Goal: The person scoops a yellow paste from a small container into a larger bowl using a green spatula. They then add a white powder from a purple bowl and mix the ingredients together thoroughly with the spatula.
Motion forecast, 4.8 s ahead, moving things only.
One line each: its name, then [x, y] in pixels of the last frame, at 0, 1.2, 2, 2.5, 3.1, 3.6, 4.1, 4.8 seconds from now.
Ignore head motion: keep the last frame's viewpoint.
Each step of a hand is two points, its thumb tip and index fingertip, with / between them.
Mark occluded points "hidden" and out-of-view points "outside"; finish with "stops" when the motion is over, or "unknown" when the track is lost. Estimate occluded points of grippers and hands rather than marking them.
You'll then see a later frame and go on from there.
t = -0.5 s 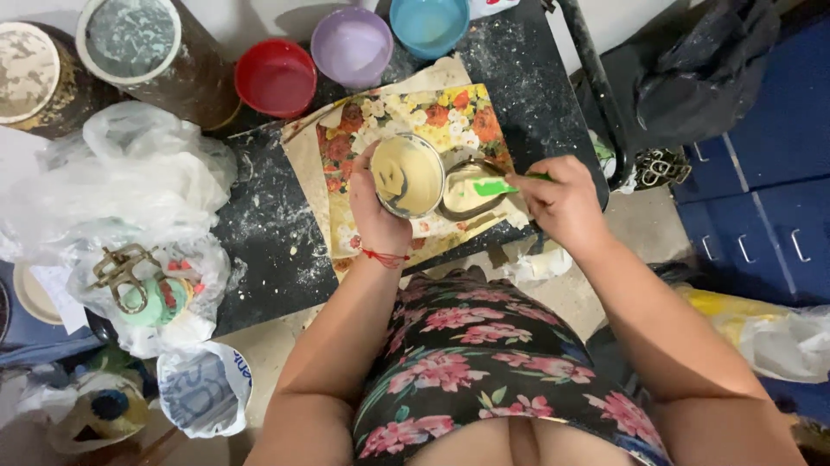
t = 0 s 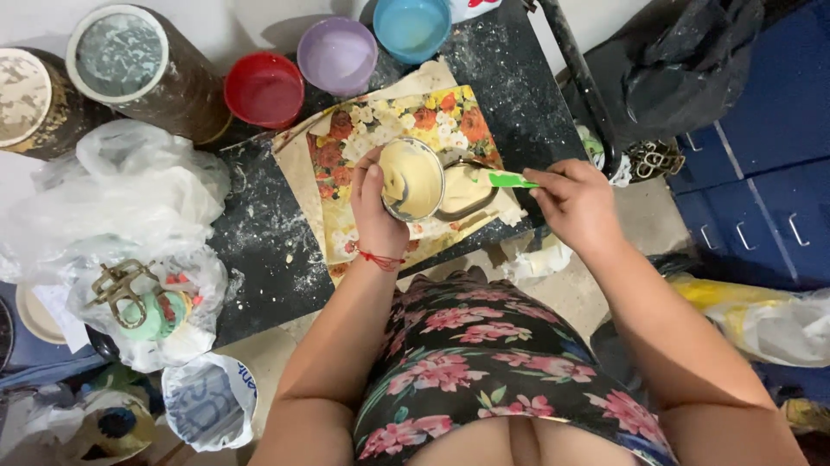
small metal cup: [410, 179] [461, 215] [444, 178] [453, 178] [460, 181] [439, 171] [385, 167] [435, 180]
green spatula: [514, 181] [463, 175] [462, 187] [453, 199] [493, 156] [458, 219] [501, 180] [488, 156]
left hand: [375, 166]/[379, 150] [452, 179]/[457, 174] [416, 169]/[429, 125] [419, 160]/[436, 128] [446, 171]/[444, 138] [401, 168]/[413, 141] [349, 153]/[357, 134] [441, 173]/[427, 137]
right hand: [531, 188]/[526, 176] [490, 166]/[477, 157] [505, 205]/[497, 194] [494, 216]/[489, 207] [525, 172]/[513, 161] [474, 231]/[460, 227] [517, 189]/[506, 174] [513, 173]/[502, 154]

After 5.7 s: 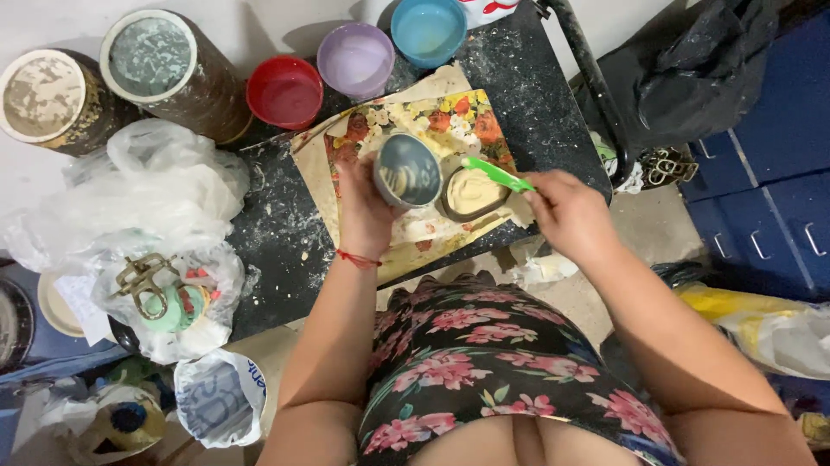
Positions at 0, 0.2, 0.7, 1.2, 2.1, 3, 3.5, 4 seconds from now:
small metal cup: [407, 171] [424, 174] [440, 201] [459, 195] [462, 183] [443, 189] [403, 174] [438, 189]
green spatula: [503, 176] [488, 173] [470, 182] [475, 208] [468, 206] [457, 211] [507, 189] [478, 193]
left hand: [338, 159]/[379, 152] [399, 170]/[406, 154] [436, 167]/[449, 159] [445, 162]/[468, 148] [448, 155]/[459, 138] [415, 184]/[439, 148] [360, 159]/[383, 146] [406, 156]/[429, 154]
right hand: [523, 196]/[518, 182] [518, 184]/[504, 171] [498, 190]/[497, 186] [504, 233]/[497, 221] [508, 217]/[500, 207] [468, 244]/[465, 228] [526, 212]/[518, 198] [515, 206]/[500, 193]

